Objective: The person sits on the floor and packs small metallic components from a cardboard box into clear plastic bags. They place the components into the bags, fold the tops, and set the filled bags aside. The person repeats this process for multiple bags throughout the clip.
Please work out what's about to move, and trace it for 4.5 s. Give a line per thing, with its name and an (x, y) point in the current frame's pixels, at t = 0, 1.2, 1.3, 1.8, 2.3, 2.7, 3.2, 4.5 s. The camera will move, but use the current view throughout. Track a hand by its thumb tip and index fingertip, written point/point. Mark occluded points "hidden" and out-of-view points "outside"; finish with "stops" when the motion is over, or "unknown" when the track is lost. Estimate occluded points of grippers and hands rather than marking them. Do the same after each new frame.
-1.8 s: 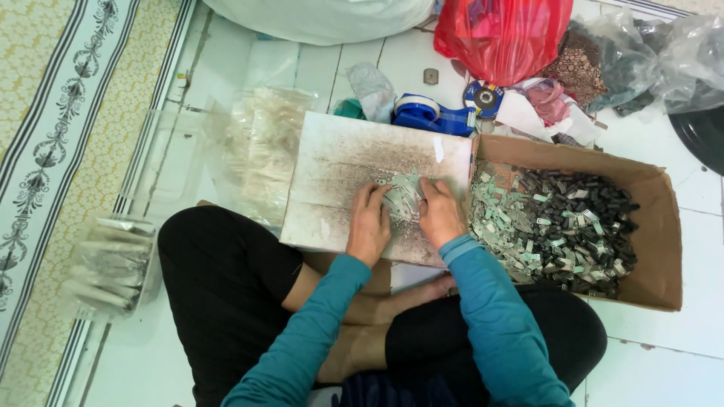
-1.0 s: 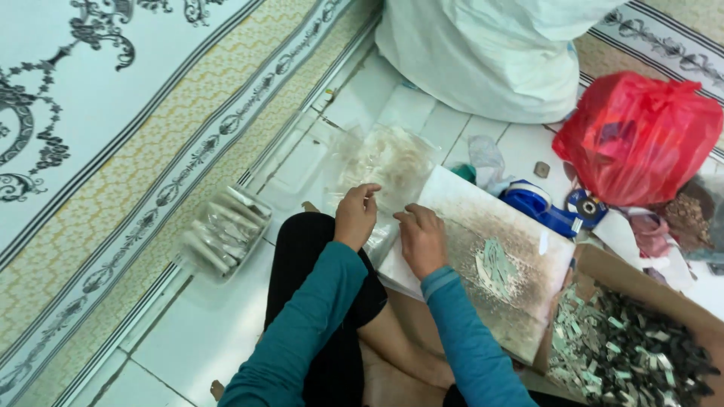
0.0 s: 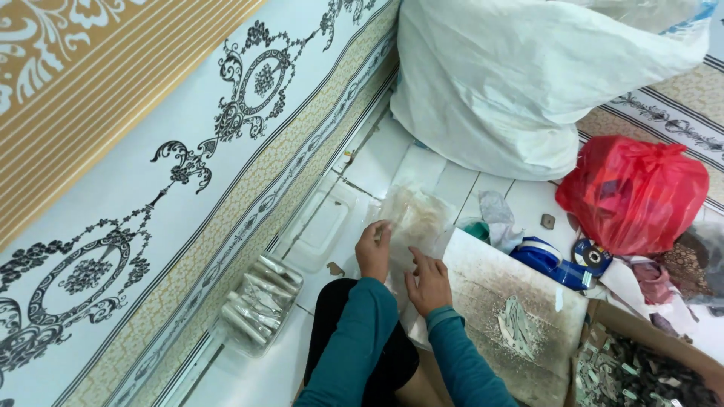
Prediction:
small clear plastic bag: (398, 240) (499, 353) (504, 374) (519, 399) (526, 365) (506, 351) (522, 353) outside
bunch of small metal plates: (518, 327) (518, 327) (518, 327) (518, 327) (518, 327) (514, 312) stops
left hand: (389, 226)/(387, 221) (516, 350)/(521, 335) (523, 379)/(522, 357) (513, 391)/(525, 370) (511, 374)/(540, 382) (487, 350)/(511, 345) (504, 351)/(525, 336) outside/(613, 368)
right hand: (409, 270)/(409, 251) (499, 349)/(493, 345) (494, 367)/(488, 364) (517, 387)/(518, 386) (538, 355)/(542, 353) (508, 325)/(524, 309) (493, 327)/(500, 323) (513, 329)/(516, 321)

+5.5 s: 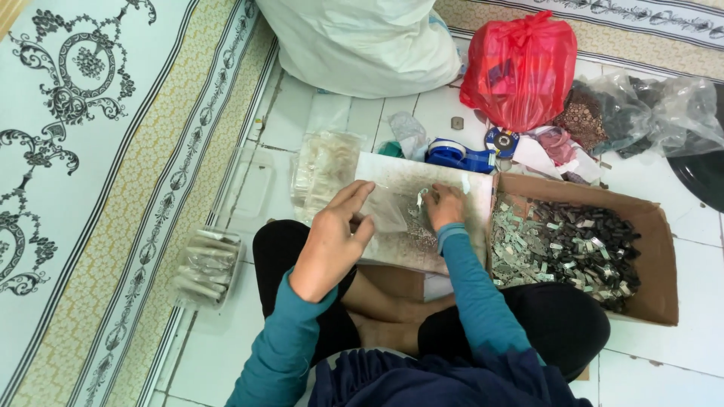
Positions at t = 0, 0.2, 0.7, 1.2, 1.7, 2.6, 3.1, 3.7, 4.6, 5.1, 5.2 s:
small clear plastic bag: (385, 210) (379, 218) (408, 203) (395, 205) (401, 210) (385, 206) (413, 209) (397, 209) (424, 208) (410, 190) (412, 190)
bunch of small metal plates: (428, 201) (427, 199) (429, 198) (425, 211) (428, 217) (423, 219) (425, 218) (425, 227) stops
left hand: (367, 218)/(371, 185) (360, 230)/(361, 193) (394, 208)/(393, 183) (373, 199)/(375, 170) (386, 215)/(390, 185) (364, 216)/(368, 182) (396, 212)/(399, 184) (378, 206)/(378, 177) (409, 205)/(408, 179) (396, 199)/(398, 160) (399, 197)/(401, 159)
right hand: (426, 193)/(434, 186) (420, 199)/(428, 191) (431, 194)/(437, 175) (435, 201)/(437, 192) (423, 223)/(428, 215) (434, 217)/(433, 206) (438, 218)/(443, 212) (432, 209)/(432, 201) (447, 187)/(453, 184) (425, 232)/(427, 221) (425, 233)/(427, 227)

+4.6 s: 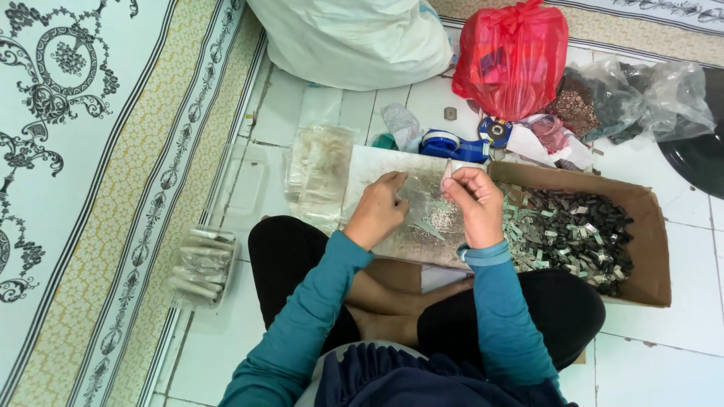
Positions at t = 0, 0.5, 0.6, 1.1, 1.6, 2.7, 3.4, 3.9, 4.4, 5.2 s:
small clear plastic bag: (421, 201) (407, 183) (409, 183) (421, 202) (409, 186) (398, 189) (422, 194) (414, 181) (414, 192) (414, 180)
bunch of small metal plates: (427, 227) (419, 218) (420, 219) (430, 229) (437, 228) (420, 211) (447, 180) hidden hidden hidden
left hand: (406, 198)/(404, 172) (393, 193)/(394, 154) (396, 191)/(397, 152) (405, 200)/(403, 173) (394, 194)/(395, 155) (385, 191)/(379, 157) (404, 194)/(403, 163) (399, 189)/(397, 149) (403, 191)/(399, 157) (400, 180)/(397, 147)
right hand: (443, 180)/(450, 176) (422, 225)/(424, 214) (421, 226)/(424, 220) (450, 183)/(455, 177) (430, 227)/(436, 220) (413, 207)/(415, 201) (450, 179)/(450, 170) (440, 208)/(442, 199) (438, 213)/(447, 212) (435, 171)/(438, 152)

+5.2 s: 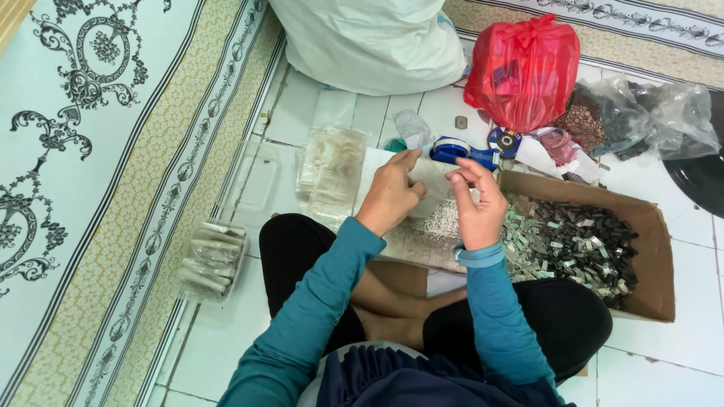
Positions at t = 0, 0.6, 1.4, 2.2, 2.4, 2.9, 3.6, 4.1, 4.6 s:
small clear plastic bag: (432, 184) (434, 173) (407, 219) (414, 232) (415, 222) (417, 223) (412, 222) stops
left hand: (418, 183)/(416, 151) (423, 172)/(422, 135) (355, 185)/(357, 172) (408, 234)/(419, 226) (386, 248)/(409, 229) (403, 237)/(404, 236) (401, 237)/(404, 236) (391, 231)/(393, 238) (400, 259)/(415, 238)
right hand: (454, 176)/(458, 157) (420, 187)/(424, 181) (411, 231)/(408, 224) (421, 261)/(414, 252) (424, 250)/(420, 245) (432, 238)/(436, 222) (430, 224)/(441, 200) (433, 237)/(442, 219) (424, 236)/(421, 226)

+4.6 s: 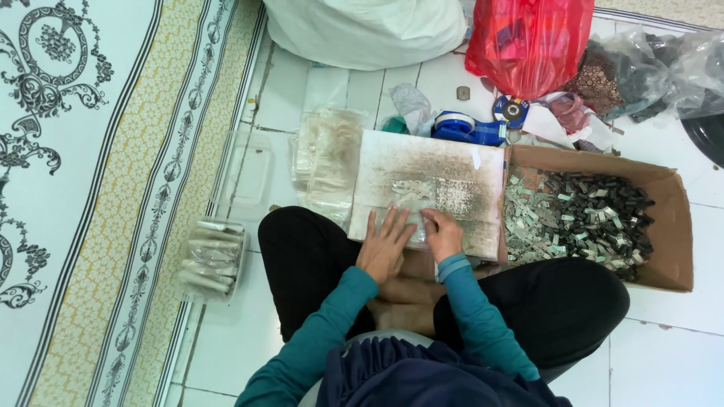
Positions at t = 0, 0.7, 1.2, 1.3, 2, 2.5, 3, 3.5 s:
left hand: (401, 247)/(416, 225) (405, 240)/(404, 234) (406, 240)/(415, 221) (401, 241)/(409, 222) (397, 215)/(396, 216) (393, 213)/(391, 206) (397, 236)/(399, 223) (396, 223)/(394, 222)
right hand: (426, 219)/(422, 210) (424, 223)/(425, 209) (419, 241)/(411, 229) (420, 242)/(410, 230) (427, 219)/(429, 213) (423, 219)/(435, 208) (418, 236)/(422, 221) (427, 224)/(424, 221)

